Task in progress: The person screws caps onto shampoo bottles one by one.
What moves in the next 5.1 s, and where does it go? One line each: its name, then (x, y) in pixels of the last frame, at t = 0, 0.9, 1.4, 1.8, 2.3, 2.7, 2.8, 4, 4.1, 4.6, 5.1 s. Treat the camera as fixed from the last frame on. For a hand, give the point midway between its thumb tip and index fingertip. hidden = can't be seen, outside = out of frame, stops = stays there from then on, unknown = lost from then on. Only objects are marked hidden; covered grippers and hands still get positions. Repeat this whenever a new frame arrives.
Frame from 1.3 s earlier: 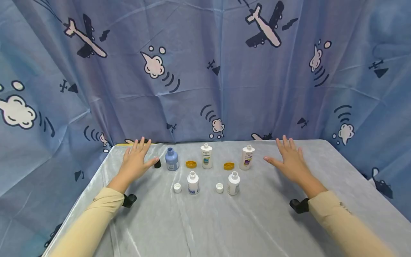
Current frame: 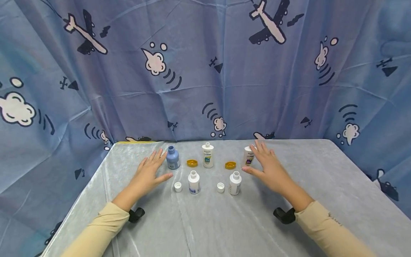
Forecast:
white bottle with blue label: (194, 183) (194, 183) (194, 183) (194, 183) (194, 183) (194, 182) (194, 182) (200, 177) (202, 176) (207, 174) (207, 174)
small white screw cap: (178, 187) (178, 187) (178, 187) (178, 187) (178, 187) (177, 186) (177, 186) (178, 168) (179, 166) (185, 163) (188, 163)
left hand: (177, 162) (185, 172) (188, 177) (190, 182) (189, 184) (188, 186) (188, 186) (189, 168) (190, 166) (194, 165) (198, 163)
right hand: (253, 156) (229, 165) (214, 169) (205, 173) (202, 178) (200, 179) (200, 179) (205, 174) (206, 173) (211, 170) (210, 171)

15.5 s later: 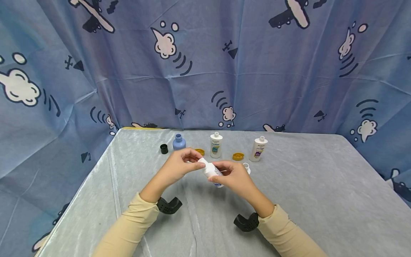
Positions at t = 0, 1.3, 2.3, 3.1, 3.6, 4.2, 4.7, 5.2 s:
white bottle with blue label: (214, 173) (213, 174) (214, 174) (214, 174) (213, 173) (211, 171) (203, 168) (200, 167)
small white screw cap: (203, 162) (203, 161) (203, 161) (203, 163) (203, 159) (203, 158) (199, 153) (197, 154)
left hand: (211, 162) (213, 159) (213, 160) (214, 161) (213, 159) (213, 158) (209, 154) (208, 154)

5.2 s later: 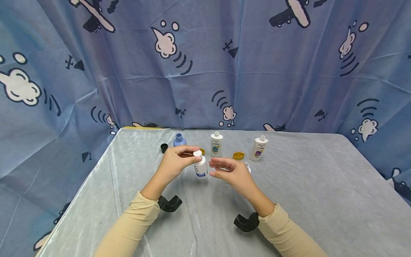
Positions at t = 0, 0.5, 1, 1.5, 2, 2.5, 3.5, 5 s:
left hand: (208, 154) (206, 155) (205, 157) (205, 158) (205, 159) (206, 152) (227, 160) (241, 177)
right hand: (218, 166) (218, 166) (218, 166) (218, 166) (218, 166) (224, 161) (248, 158) (251, 170)

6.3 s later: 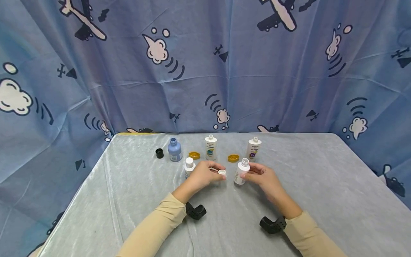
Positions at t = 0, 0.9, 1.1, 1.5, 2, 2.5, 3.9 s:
small white screw cap: (222, 173) (224, 163) (224, 163) (224, 163) (223, 162) (224, 162) (229, 166)
left hand: (232, 174) (233, 163) (234, 163) (234, 164) (234, 161) (232, 161) (237, 163)
right hand: (249, 168) (248, 166) (248, 165) (246, 167) (245, 172) (244, 173) (243, 175)

